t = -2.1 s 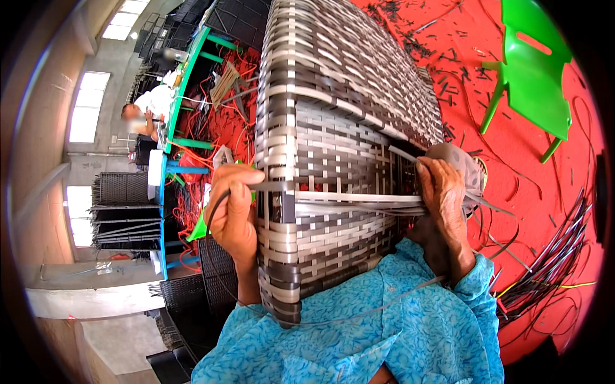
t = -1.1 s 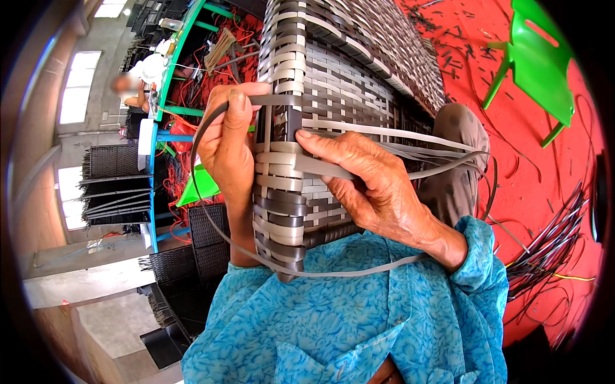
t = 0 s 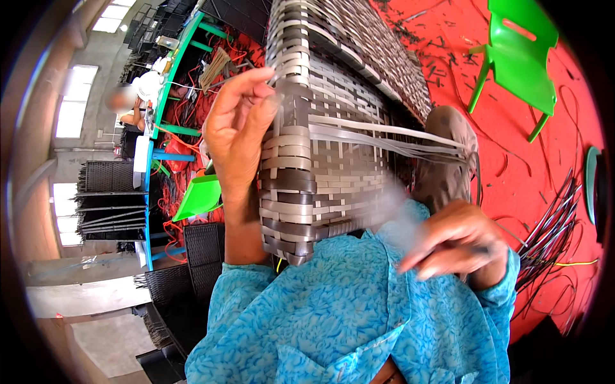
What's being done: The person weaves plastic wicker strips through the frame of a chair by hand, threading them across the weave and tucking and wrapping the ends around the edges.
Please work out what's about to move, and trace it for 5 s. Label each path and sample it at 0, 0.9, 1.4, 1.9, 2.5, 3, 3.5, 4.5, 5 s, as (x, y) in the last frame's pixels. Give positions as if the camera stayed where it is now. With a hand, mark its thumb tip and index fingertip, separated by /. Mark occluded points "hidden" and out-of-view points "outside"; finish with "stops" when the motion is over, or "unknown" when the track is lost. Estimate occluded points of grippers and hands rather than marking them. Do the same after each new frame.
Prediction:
woven wicker chair frame: (332, 101) (323, 98) (366, 84) (383, 80) (387, 74) (396, 78) (397, 65) (421, 85) (462, 87)
gray plastic wicker strip: (389, 211) (328, 126) (386, 110) (394, 120) (366, 118) (299, 92) (435, 101) (471, 66) (469, 33)
left hand: (264, 94)/(261, 74) (314, 154)/(295, 124) (365, 132)/(356, 102) (383, 139)/(372, 119) (373, 153)/(377, 127) (281, 109)/(270, 45) (385, 120)/(387, 88) (452, 85)/(424, 65) (468, 63)/(450, 49)
right hand: (422, 282)/(403, 257) (346, 142)/(345, 99) (440, 124)/(433, 83) (455, 124)/(449, 89) (461, 123)/(454, 89) (472, 115)/(450, 90) (450, 110)/(447, 93) (471, 100)/(457, 85) (491, 96)/(504, 62)

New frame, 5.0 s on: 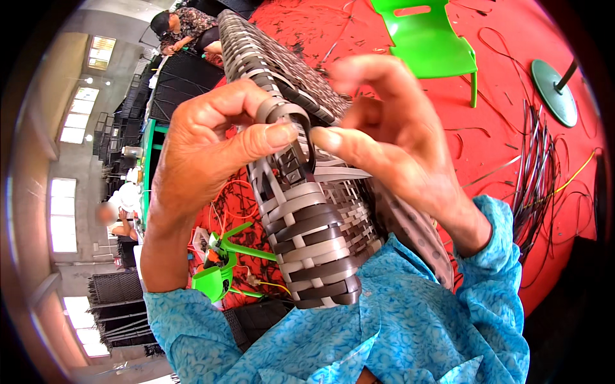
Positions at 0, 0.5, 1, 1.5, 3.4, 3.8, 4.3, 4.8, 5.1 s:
woven wicker chair frame: (298, 158) (294, 172) (273, 156) (254, 168) (282, 168) (286, 177) (267, 175) (250, 180) (246, 184)
gray plastic wicker strip: (286, 112) (320, 90) (310, 133) (189, 107) (454, 119) (333, 186) (259, 217) (256, 205) (257, 205)
left hand: (291, 140)/(280, 135) (316, 120)/(315, 109) (263, 108)/(296, 131) (54, 73)/(101, 35) (236, 137)/(244, 98) (233, 196)/(236, 184) (241, 239)/(236, 215) (248, 215)/(239, 203) (249, 223)/(238, 201)
right hand: (326, 147)/(333, 104) (287, 178)/(298, 159) (347, 46)/(301, 76) (255, 213)/(251, 143) unknown

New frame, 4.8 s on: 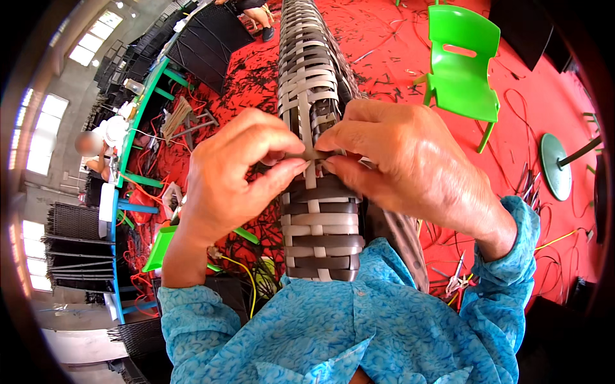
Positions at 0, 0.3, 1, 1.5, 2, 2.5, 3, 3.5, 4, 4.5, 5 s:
woven wicker chair frame: (317, 125) (309, 128) (310, 125) (301, 175) (288, 136) (306, 132) (307, 138) (298, 133) (301, 148) (327, 162) (331, 145)
gray plastic wicker strip: (312, 154) (312, 154) (322, 158) (321, 128) (264, 131) (273, 129) (280, 117) (289, 138) (299, 133) (355, 137) (315, 123)
left hand: (294, 163)/(294, 144) (289, 173)/(289, 144) (311, 162)/(304, 149) (302, 138)/(289, 127) (274, 180)/(261, 162) (275, 171)/(270, 150) (243, 142)/(240, 154) (252, 154)/(266, 125) (265, 152)/(285, 95) (318, 169)/(328, 135) (380, 83)/(341, 97)
right hand: (344, 159)/(335, 139) (338, 154)/(334, 147) (328, 152)/(341, 147) (321, 151)/(326, 150) (324, 177)/(318, 144) (338, 171)/(330, 143) (335, 171)/(323, 140) (325, 171)/(317, 136) (320, 161)/(319, 148) (361, 161)/(363, 154) (334, 184)/(329, 159)

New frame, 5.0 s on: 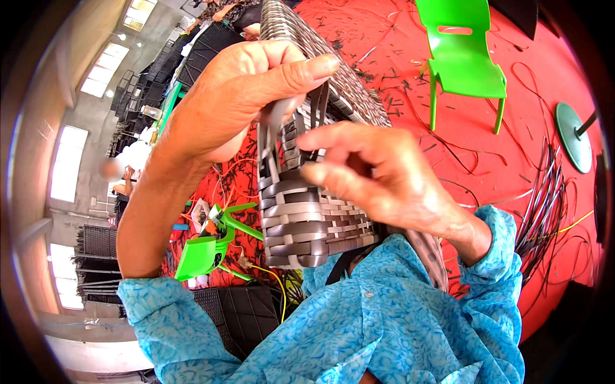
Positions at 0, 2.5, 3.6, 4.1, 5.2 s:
woven wicker chair frame: (307, 134) (338, 146) (311, 131) (305, 125) (312, 158)
bundle of plastic wicker strips: hidden (393, 179) (383, 145) (368, 138) (381, 40)
left hand: (330, 66)/(299, 88) (294, 98)/(303, 67) (239, 186)/(245, 162) (243, 190)/(246, 165) (301, 152)/(256, 96)

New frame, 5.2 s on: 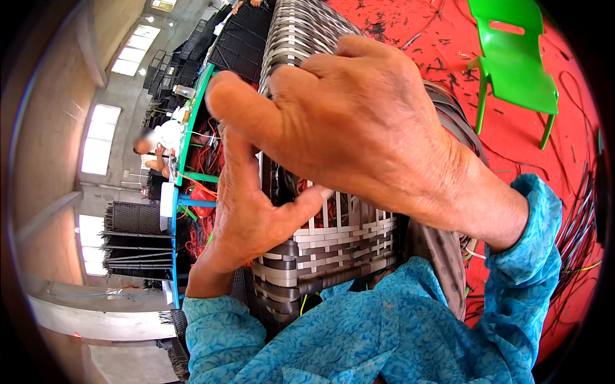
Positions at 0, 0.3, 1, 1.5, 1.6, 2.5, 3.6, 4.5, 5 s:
woven wicker chair frame: (332, 197) (331, 147) (325, 139) (303, 137) (304, 137) (323, 118) (314, 158) (286, 196) (290, 190)
bundle of plastic wicker strips: (447, 110) (330, 109) (238, 254) (213, 250) (214, 247) (358, 221) (390, 200) (395, 260) (395, 260)
left hand: (320, 188)/(266, 115) (295, 164)/(288, 137) (244, 178)/(237, 175) (247, 185)/(242, 181) (248, 185)/(242, 180) (299, 234)/(280, 181) (249, 179)/(265, 164) (254, 261)/(259, 217) (267, 246)/(259, 221)
right hand: (269, 129)/(279, 111) (361, 98)/(357, 83) (306, 310)/(255, 239) (294, 302)/(247, 251) (292, 302)/(247, 251) (406, 259)/(398, 208) (434, 203)/(419, 180) (322, 259)/(316, 233) (319, 255)/(309, 229)

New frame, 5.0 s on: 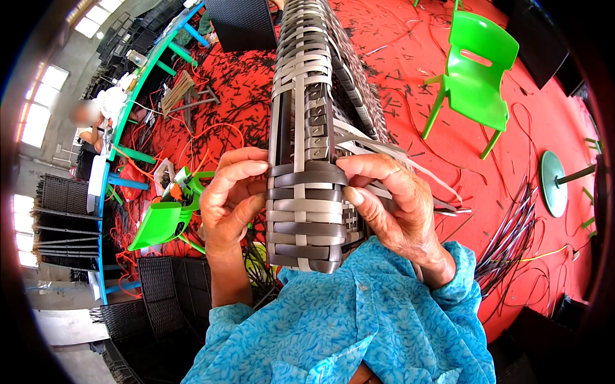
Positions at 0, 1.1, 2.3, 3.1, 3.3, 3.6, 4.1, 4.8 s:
woven wicker chair frame: (317, 125) (329, 123) (390, 103) (417, 107) (415, 103) (427, 104) stops
dark brown plastic wicker strip: (307, 178) (336, 162) (457, 142) (423, 123) (423, 122) (421, 113) (417, 106) (442, 127)
left hand: (262, 196)/(259, 163) (305, 170)/(294, 140) (419, 182)/(420, 140) (368, 126)/(370, 97) (405, 158)/(406, 103) (423, 128)/(406, 119) (431, 132)/(409, 92) (405, 156)/(430, 97)
right hand: (344, 196)/(341, 164) (397, 177)/(379, 148) (480, 159)/(472, 134) (456, 173)/(461, 123) (466, 176)/(462, 117) (465, 186)/(447, 114) (441, 176)/(427, 127) (442, 149)/(432, 119)

